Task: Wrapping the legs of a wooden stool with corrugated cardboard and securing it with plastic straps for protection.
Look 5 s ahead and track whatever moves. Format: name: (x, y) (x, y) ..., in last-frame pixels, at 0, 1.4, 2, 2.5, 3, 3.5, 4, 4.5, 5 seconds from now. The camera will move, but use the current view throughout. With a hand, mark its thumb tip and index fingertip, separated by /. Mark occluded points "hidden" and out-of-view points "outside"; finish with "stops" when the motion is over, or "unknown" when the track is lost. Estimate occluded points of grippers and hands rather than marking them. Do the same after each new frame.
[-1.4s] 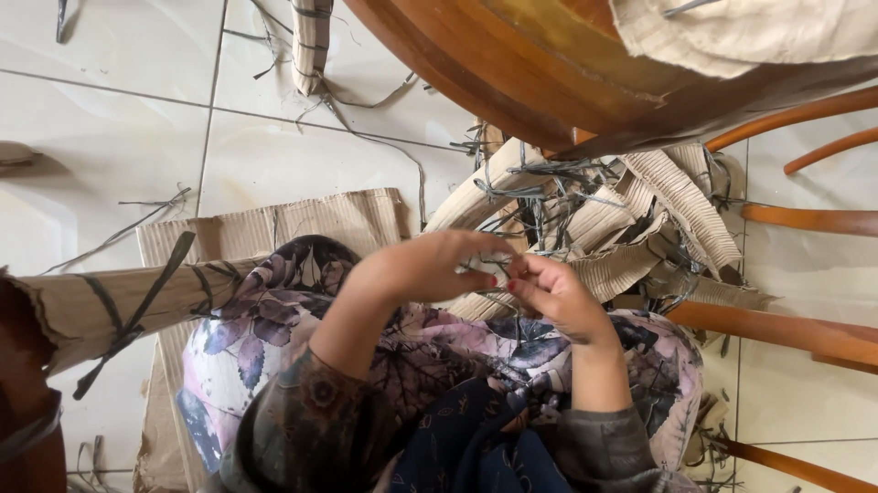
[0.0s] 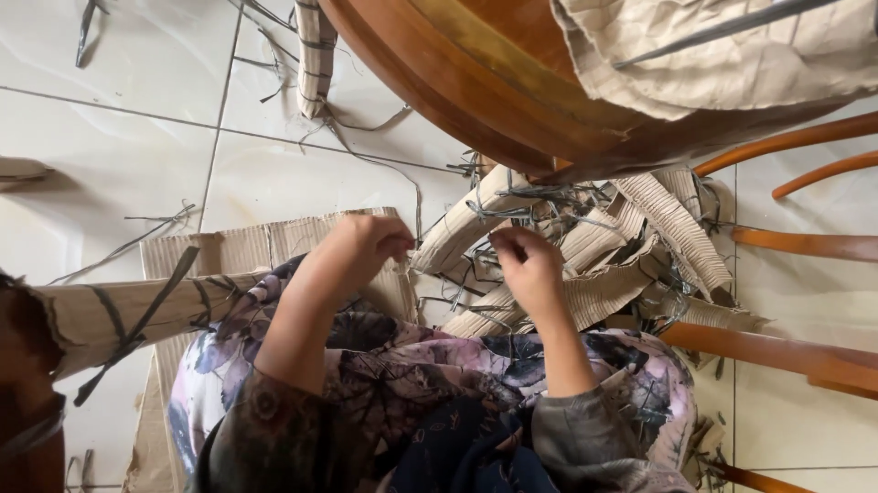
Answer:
dark gray plastic strap: (460, 274) (456, 253) (452, 258) (453, 261) (452, 251) (445, 258) (442, 223) (458, 229) (457, 243)
left hand: (408, 245)/(411, 248) (446, 270)/(456, 233) (445, 278)/(458, 240) (446, 285)/(462, 243) (434, 262)/(440, 257) (418, 246)/(434, 255) (398, 175)/(412, 185) (401, 176)/(419, 191) (453, 213)/(453, 215)
right hand: (494, 239)/(491, 240) (466, 258)/(476, 237) (475, 260)/(474, 251) (463, 260)/(467, 235) (479, 261)/(471, 257) (440, 290)/(439, 303) (421, 269)/(425, 282) (468, 252)/(474, 246) (458, 257)/(456, 258)

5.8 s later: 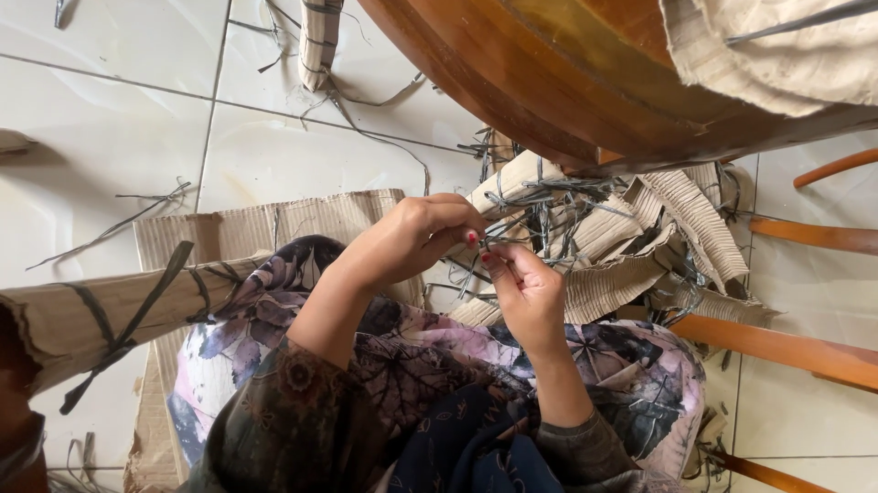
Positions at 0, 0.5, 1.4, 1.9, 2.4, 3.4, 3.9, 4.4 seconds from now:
dark gray plastic strap: (481, 242) (478, 243) (472, 214) (470, 212) (468, 217) (491, 213) hidden hidden
left hand: (475, 231)/(474, 247) (473, 234)/(480, 230) (473, 204)/(470, 198) (464, 196)/(465, 191) (455, 215)/(436, 183) (446, 195)/(445, 179) unknown
right hand: (482, 255)/(480, 255) (475, 256)/(472, 252) (469, 224)/(473, 223) (474, 223)/(468, 224) (468, 227)/(470, 229) (499, 249)/(513, 233) (331, 309)/(312, 283) (252, 304)/(249, 295)

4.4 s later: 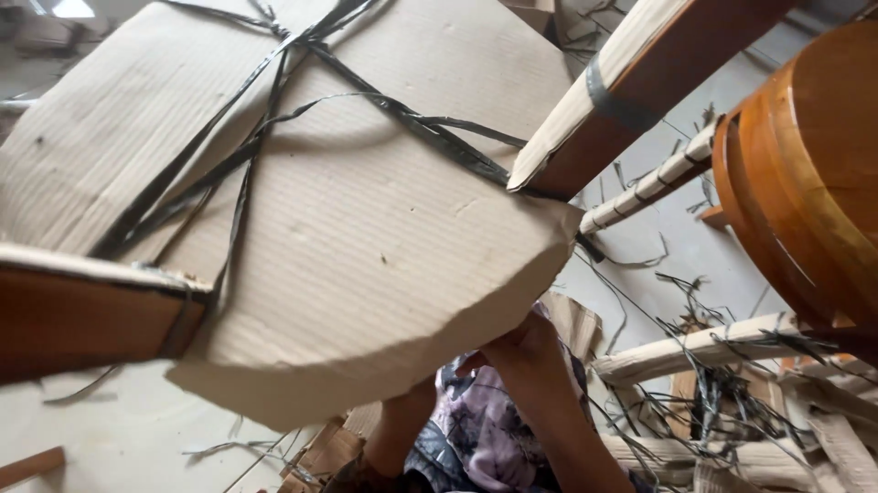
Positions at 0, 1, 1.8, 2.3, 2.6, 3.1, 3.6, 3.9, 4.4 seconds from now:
dark gray plastic strap: hidden hidden (592, 439) (576, 429) (593, 448) (616, 478) (649, 465) (696, 462) (709, 382)
left hand: (382, 483)/(384, 463) (275, 349)/(253, 331) (543, 461)/(535, 448) outside/(521, 490) (589, 465)/(577, 460) (657, 467)/(658, 483) (662, 461)/(673, 472) (612, 341)/(620, 326) (655, 364)/(696, 342)
right hand: (473, 336)/(468, 329) (340, 406)/(321, 359) outside/(624, 491) (573, 447)/(579, 456) (575, 464)/(579, 475) outside (645, 485)/(646, 477) outside (722, 405)/(721, 398)

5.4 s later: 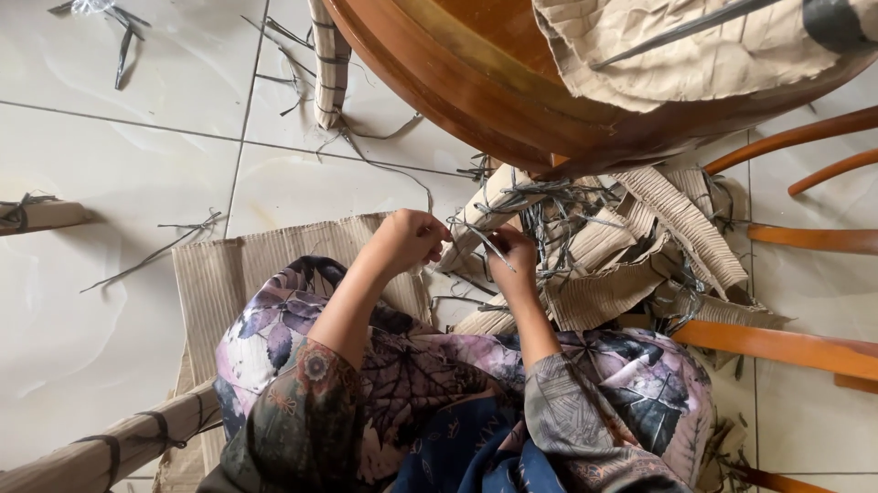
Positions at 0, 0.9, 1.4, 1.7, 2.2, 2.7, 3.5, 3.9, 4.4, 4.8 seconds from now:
dark gray plastic strap: (466, 230) (472, 259) (473, 249) (465, 242) (450, 249) (444, 247) (474, 249) (510, 252) (507, 255) (499, 256)
left hand: (441, 231)/(444, 240) (458, 263)/(466, 260) (458, 263)/(468, 269) (457, 256)/(458, 254) (439, 246)/(438, 243) (428, 242)/(430, 246) (453, 233)/(456, 228) (480, 232)/(482, 228) (482, 228)/(482, 245) (469, 236)/(471, 246)
right hand: (491, 238)/(485, 235) (473, 273)/(470, 269) (462, 269)/(464, 268) (462, 264)/(454, 267) (451, 264)/(449, 265) (434, 263)/(440, 256) (487, 265)/(485, 267) (518, 273)/(517, 278) (516, 272)/(517, 279) (520, 263)/(522, 268)

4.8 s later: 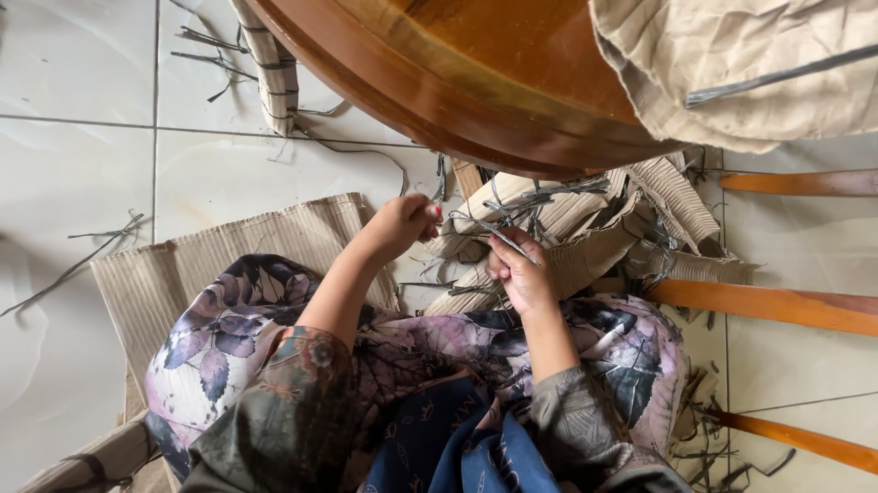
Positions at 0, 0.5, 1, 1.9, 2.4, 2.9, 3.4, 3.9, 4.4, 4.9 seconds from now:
dark gray plastic strap: (469, 229) (469, 240) (464, 243) (462, 239) (462, 236) (462, 232) (462, 232) (462, 235) (450, 230) (457, 231)
left hand: (434, 209)/(438, 220) (457, 241)/(456, 241) (462, 246)/(458, 244) (455, 245)/(454, 244) (454, 247)/(453, 244) (452, 245)/(450, 239) (451, 235)/(443, 231) (446, 226)/(441, 221) (427, 275)/(433, 263) (423, 254)/(430, 244)
right hand: (492, 235)/(495, 241) (479, 255)/(480, 259) (445, 269)/(447, 269) (456, 248)/(457, 247) (462, 244)/(460, 237) (464, 244)/(467, 235) (469, 248)/(477, 241) (475, 256)/(481, 251) (502, 237)/(495, 222) (545, 228)/(548, 219)

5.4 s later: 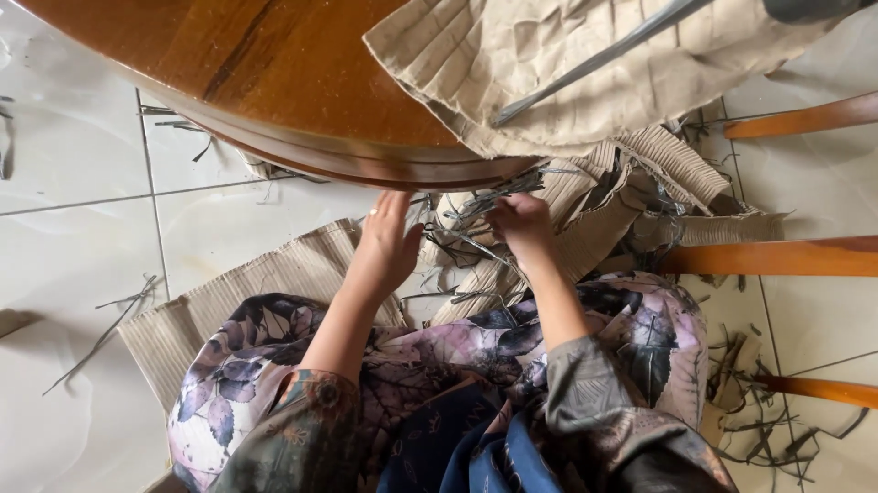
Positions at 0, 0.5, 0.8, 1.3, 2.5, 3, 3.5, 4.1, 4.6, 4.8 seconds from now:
dark gray plastic strap: (442, 233) (433, 233) (427, 234) (436, 261) (433, 270) (433, 271) (422, 251) (427, 241) (427, 247) (434, 242)
left hand: (415, 227)/(414, 181) (405, 237)/(410, 237) (419, 265)/(421, 267) (441, 267)/(449, 270) (434, 285)/(434, 275) (430, 280)/(425, 276) (397, 230)/(406, 238) (394, 216)/(400, 235) (414, 249)/(414, 258) (414, 242)/(418, 248)
right hand: (492, 209)/(488, 219) (466, 235)/(466, 238) (461, 252)/(459, 252) (437, 303)/(437, 306) (448, 271)/(443, 252) (455, 266)/(449, 264) (448, 270)/(433, 275) (460, 259)/(454, 258) (442, 272)/(442, 277) (461, 262)/(466, 276)

